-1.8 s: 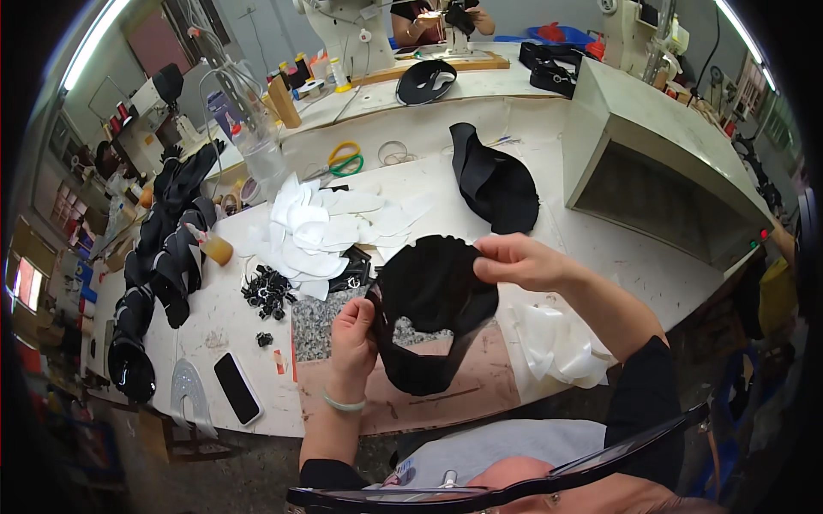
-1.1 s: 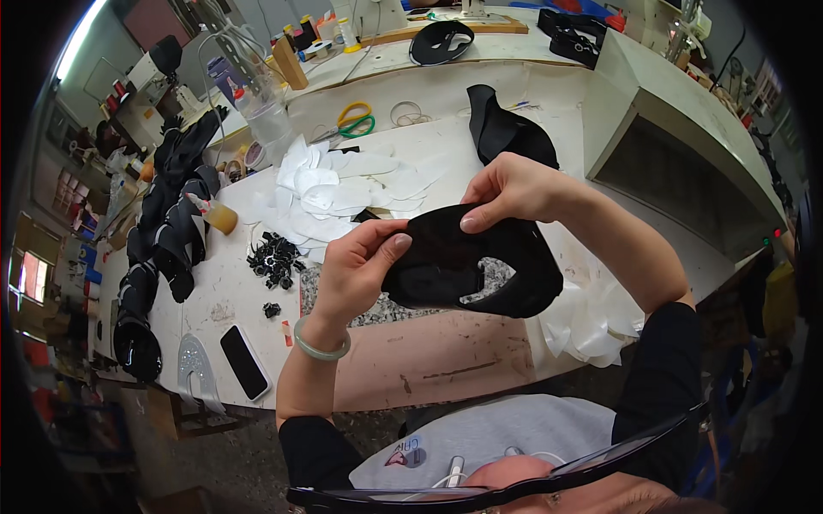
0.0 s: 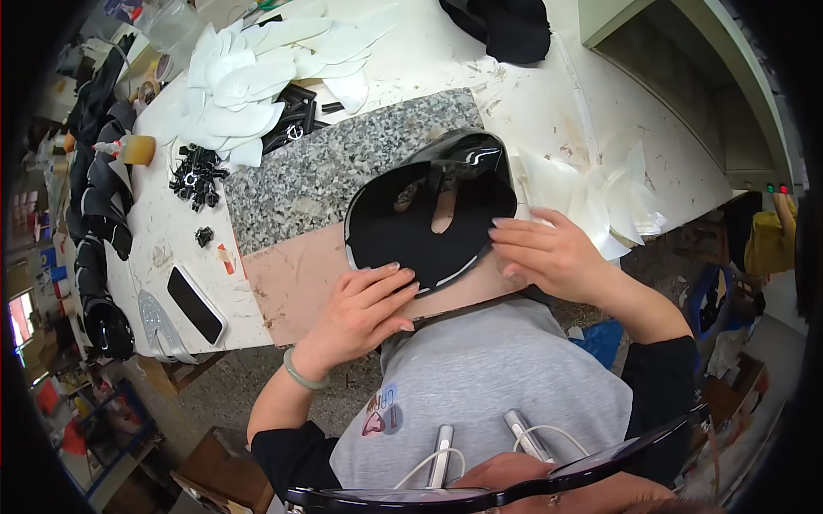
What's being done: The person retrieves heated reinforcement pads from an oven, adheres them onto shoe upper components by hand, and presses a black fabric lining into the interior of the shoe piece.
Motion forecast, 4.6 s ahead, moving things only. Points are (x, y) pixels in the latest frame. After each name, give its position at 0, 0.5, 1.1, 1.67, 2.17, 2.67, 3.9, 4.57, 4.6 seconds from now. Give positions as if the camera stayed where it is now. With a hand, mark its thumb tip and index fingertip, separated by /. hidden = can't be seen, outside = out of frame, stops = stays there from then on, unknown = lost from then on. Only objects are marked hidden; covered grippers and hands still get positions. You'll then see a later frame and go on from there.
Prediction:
black lined shoe upper: (431, 212) (415, 149) outside outside stops
grey and black shoe upper: hidden hidden hidden hidden hidden hidden hidden (142, 154) (174, 157)
left hand: (404, 319)/(413, 284) (352, 165)/(352, 161) (254, 152)/(271, 126) (719, 245)/(663, 122) unknown
right hand: (511, 272)/(503, 244) (481, 183)/(482, 137) outside (417, 81)/(396, 63) (520, 222)/(498, 196) (538, 100)/(532, 91) (637, 149)/(633, 139) (693, 142)/(695, 140) (696, 143)/(698, 141)

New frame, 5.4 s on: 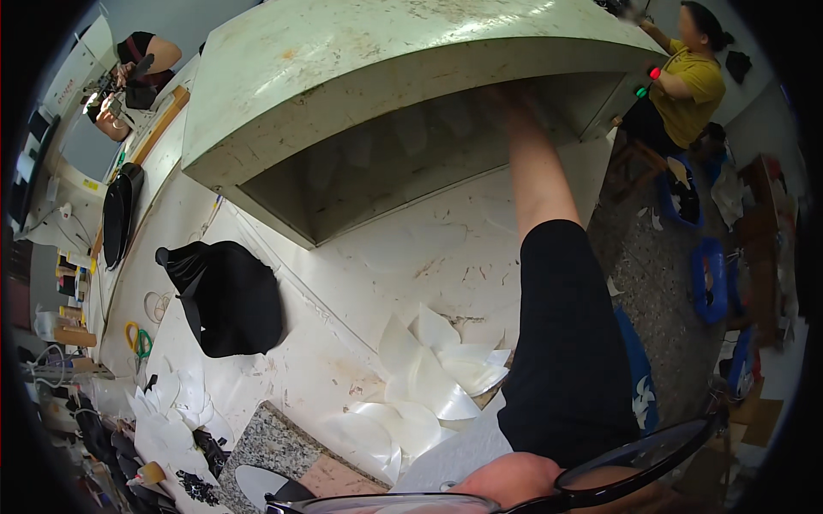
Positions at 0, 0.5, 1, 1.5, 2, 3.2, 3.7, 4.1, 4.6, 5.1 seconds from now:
grey and black shoe upper: (271, 488) (257, 478) (262, 480) (267, 483) (267, 485) outside outside outside stops
white reinforcement pad: hidden hidden hidden hidden (496, 113) outside (319, 508) (301, 513) (303, 506) (301, 506)
left hand: outside outside/(282, 509) outside/(250, 512) outside outside/(251, 513) outside/(313, 496) outside outside/(293, 510) outside/(296, 499) outside/(298, 503)
right hand: (488, 74)/(500, 67) (505, 85)/(517, 80) (608, 135)/(618, 115) (497, 100)/(504, 96) (482, 69)/(492, 61) outside (298, 494)/(290, 489) (292, 510)/(282, 499) (289, 501)/(279, 489) (284, 501)/(277, 488)

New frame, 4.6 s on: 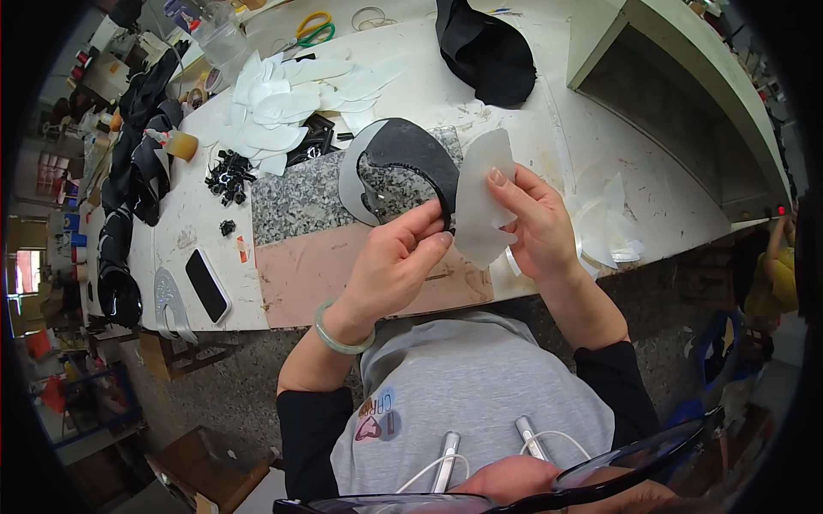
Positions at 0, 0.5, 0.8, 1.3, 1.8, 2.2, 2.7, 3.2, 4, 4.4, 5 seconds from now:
grey and black shoe upper: (403, 170) (399, 173) (398, 175) (396, 185) (393, 199) (394, 204) (369, 196) (393, 127) (436, 138) (417, 150) (414, 142)
white reinforcement pad: (485, 198) (478, 198) (473, 204) (459, 221) (439, 238) (429, 245) (383, 212) (418, 154) (415, 160) (412, 174) (421, 166)
left hand: (447, 238)/(456, 199) (444, 242)/(454, 204) (454, 247)/(456, 216) (434, 260)/(438, 235) (421, 279)/(429, 250) (420, 290)/(427, 261) (369, 259)/(375, 221) (378, 177)/(379, 131) (366, 176)/(390, 137) (392, 215)/(385, 164) (402, 218)/(396, 161)
right hand: (498, 174)/(473, 167) (492, 170)/(467, 167) (487, 177)/(462, 175) (470, 212)/(458, 200) (441, 231)/(449, 179) (434, 231)/(436, 184) (459, 215)/(455, 190) (465, 195)/(471, 138) (455, 209)/(451, 189) (445, 207)/(452, 135) (467, 187)/(460, 130)

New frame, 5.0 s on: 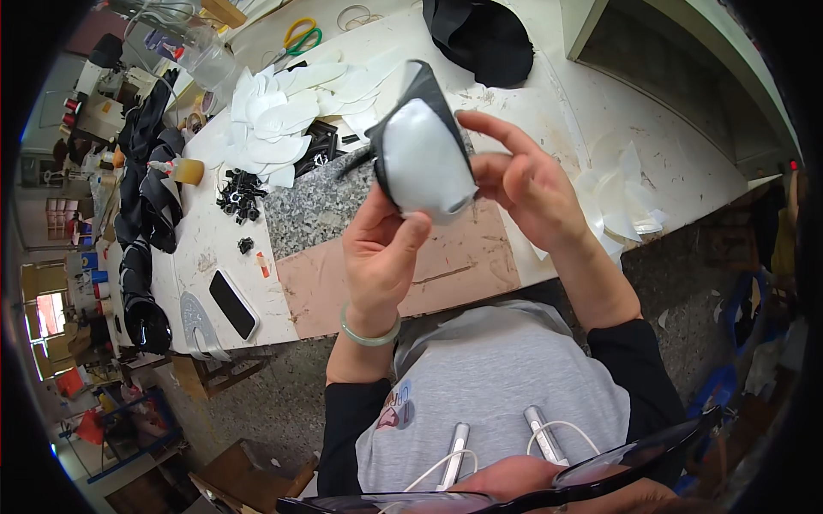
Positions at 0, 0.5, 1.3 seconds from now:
grey and black shoe upper: (417, 141) (419, 143) (442, 152)
white reinforcement pad: (428, 163) (427, 166) (445, 167)
left hand: (416, 220)/(402, 162) (395, 205)/(398, 166) (409, 201)/(404, 161)
right hand: (479, 179)/(464, 119) (461, 196)/(462, 120) (467, 185)/(458, 117)

